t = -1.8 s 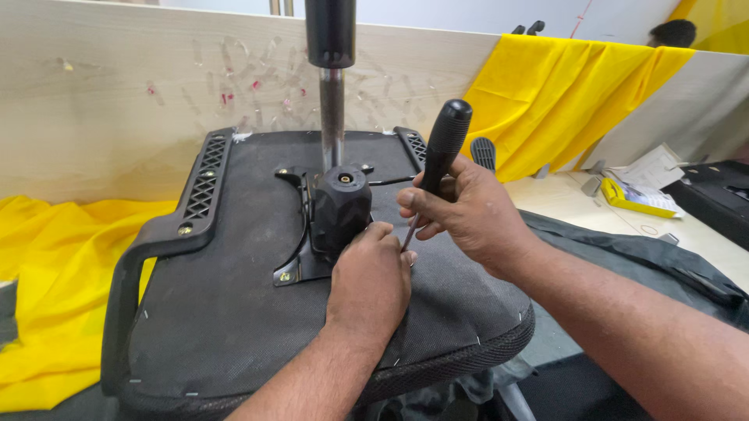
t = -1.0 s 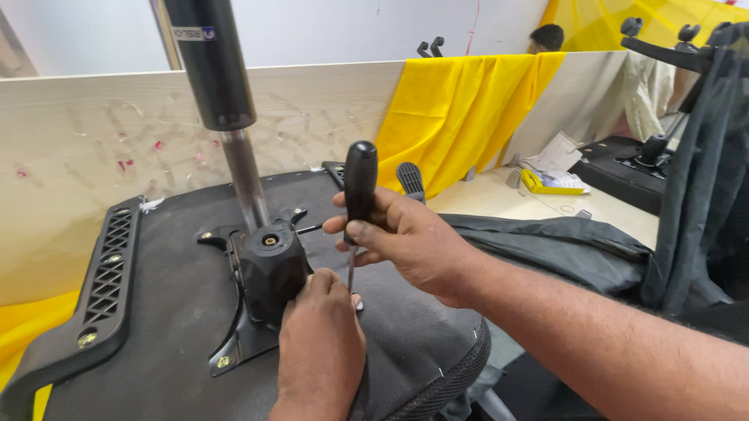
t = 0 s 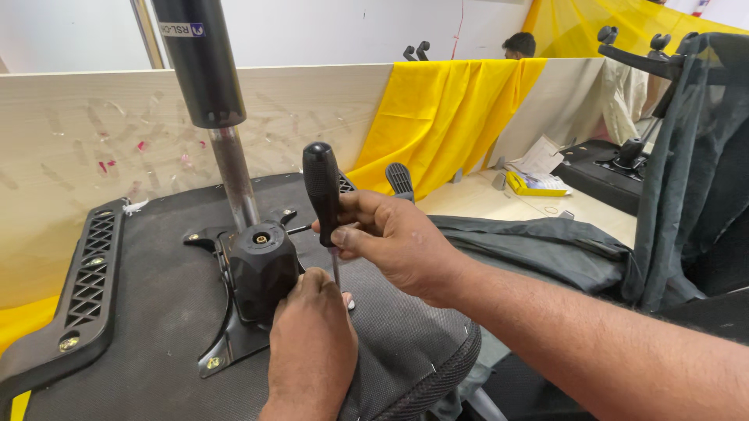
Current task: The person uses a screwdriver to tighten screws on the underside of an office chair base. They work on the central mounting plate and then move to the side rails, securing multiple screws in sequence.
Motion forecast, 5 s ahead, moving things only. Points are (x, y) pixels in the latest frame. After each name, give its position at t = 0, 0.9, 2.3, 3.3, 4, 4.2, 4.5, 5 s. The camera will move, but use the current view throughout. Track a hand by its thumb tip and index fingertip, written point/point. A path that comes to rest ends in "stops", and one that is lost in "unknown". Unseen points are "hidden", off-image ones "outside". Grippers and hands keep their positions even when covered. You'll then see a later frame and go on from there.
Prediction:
black-handled screwdriver: (326, 213) (340, 208) (334, 199) (354, 203) (347, 203) (337, 207) stops
left hand: (346, 301)/(333, 290) (352, 302)/(340, 302) (364, 291)/(340, 295) (343, 312)/(341, 302) (342, 309)/(345, 299) (345, 302)/(334, 297) (350, 300)/(336, 294) (354, 299)/(340, 293)
right hand: (331, 235)/(319, 214) (347, 225)/(323, 204) (348, 207)/(312, 190) (333, 227)/(339, 215) (334, 235)/(336, 219) (345, 228)/(328, 209) (344, 230)/(330, 223) (338, 232)/(327, 217)

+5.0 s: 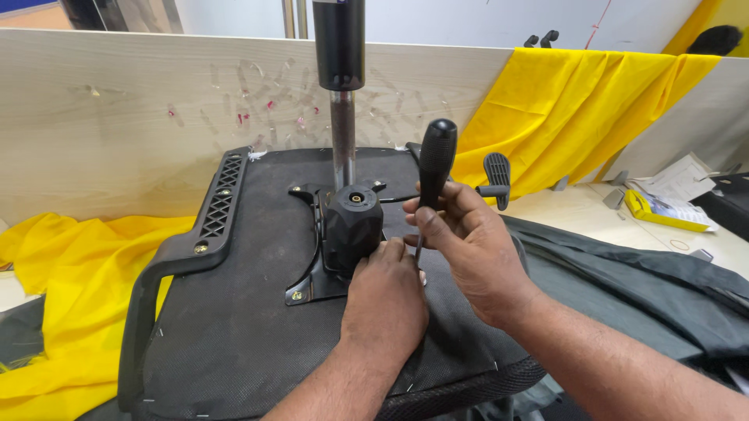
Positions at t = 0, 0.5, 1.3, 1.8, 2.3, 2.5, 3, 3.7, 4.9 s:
right hand: (425, 211)/(417, 195) (417, 213)/(415, 198) (422, 208)/(426, 195) (422, 207)/(418, 192) (427, 210)/(417, 194) (417, 217)/(423, 199) (415, 216)/(427, 202) (436, 202)/(433, 175) (426, 217)/(419, 203)

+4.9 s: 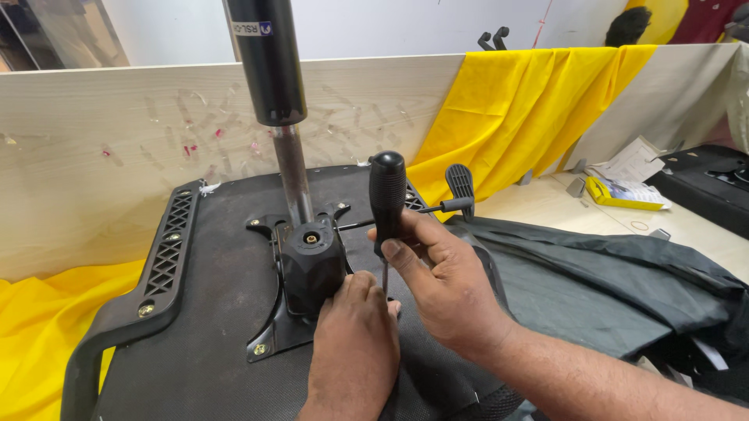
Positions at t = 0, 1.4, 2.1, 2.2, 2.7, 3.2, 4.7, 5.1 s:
right hand: (386, 248)/(378, 232) (392, 233)/(390, 202) (376, 251)/(380, 235) (385, 241)/(381, 223) (391, 232)/(389, 203) (380, 242)/(379, 228) (372, 238)/(377, 223) (378, 238)/(383, 223)

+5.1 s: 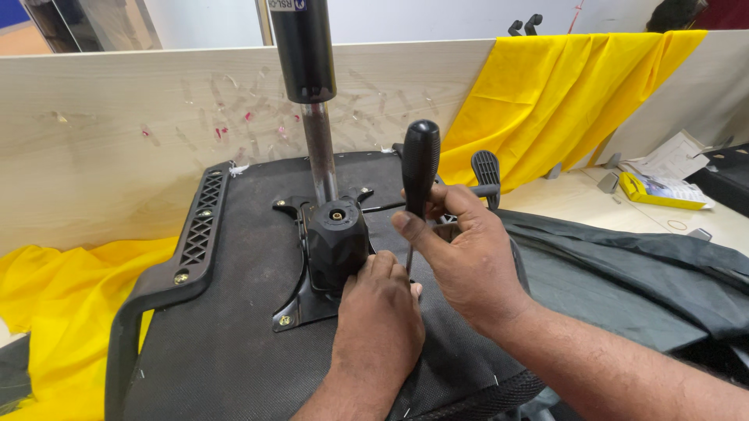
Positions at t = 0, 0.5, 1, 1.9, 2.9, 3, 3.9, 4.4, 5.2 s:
black-handled screwdriver: (417, 195) (422, 202) (410, 203) (417, 198) (423, 199) (432, 195) (426, 195) (427, 194) (416, 200)
right hand: (401, 222)/(405, 209) (412, 222)/(403, 193) (408, 222)/(402, 189) (411, 219)/(402, 201) (420, 212)/(408, 199) (433, 207)/(420, 186) (424, 212)/(409, 197) (425, 213)/(412, 201) (407, 226)/(405, 213)

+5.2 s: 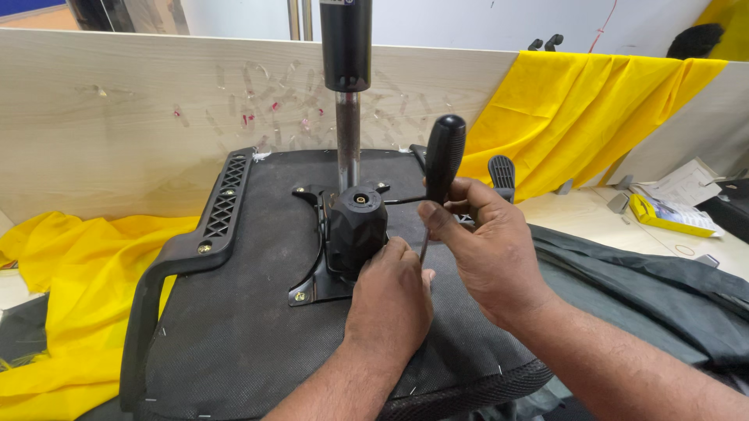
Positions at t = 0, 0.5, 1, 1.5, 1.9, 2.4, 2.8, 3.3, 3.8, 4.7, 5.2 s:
black-handled screwdriver: (437, 187) (440, 190) (437, 190) (440, 197) (447, 196) (441, 196) (437, 192) (440, 186) (445, 186) (533, 175) (495, 167)
left hand: (432, 281)/(413, 272) (437, 286)/(414, 267) (429, 277)/(416, 269) (420, 277)/(410, 261) (422, 279)/(412, 264) (426, 281)/(409, 267) (422, 279)/(413, 271) (425, 279)/(416, 269) (431, 282)/(416, 270) (445, 273)/(436, 262) (369, 287)/(366, 270)
right hand: (425, 210)/(423, 199) (420, 211)/(430, 198) (425, 211)/(426, 197) (422, 223)/(425, 201) (424, 220)/(428, 198) (412, 220)/(435, 210) (416, 215)/(419, 195) (439, 210)/(430, 189) (426, 208)/(430, 187) (532, 180)/(520, 171) (484, 182)/(486, 162)

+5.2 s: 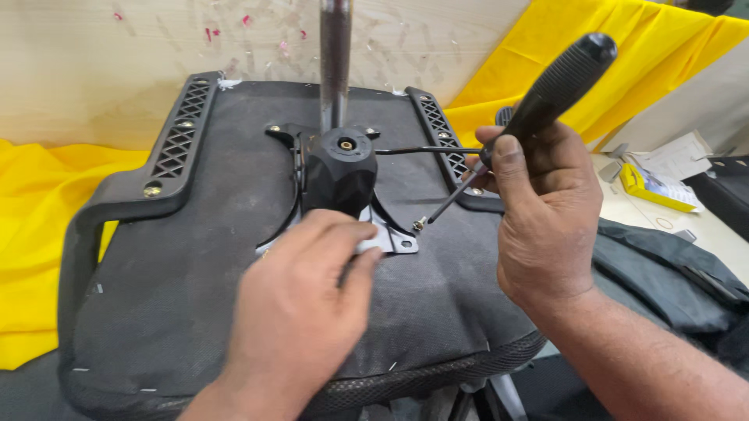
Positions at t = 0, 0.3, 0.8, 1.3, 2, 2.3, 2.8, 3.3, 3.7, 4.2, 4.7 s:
black-handled screwdriver: (521, 126) (395, 132) (320, 147) (291, 154) (294, 159) (289, 160) (271, 163) (249, 157) (265, 155) (261, 154) (269, 156)
left hand: (368, 260)/(365, 240) (298, 257)/(296, 234) (281, 257)/(288, 237) (286, 266)/(289, 253) (288, 271)/(282, 260) (290, 271)/(284, 258) stops
right hand: (507, 143)/(510, 120) (373, 159)/(444, 74) (310, 175)/(375, 65) (283, 178)/(308, 79) (288, 178)/(283, 104) (285, 177)/(275, 116) (271, 122)/(282, 59) (262, 37)/(232, 107) (301, 21)/(243, 80) (312, 44)/(246, 83) (301, 63)/(263, 110)

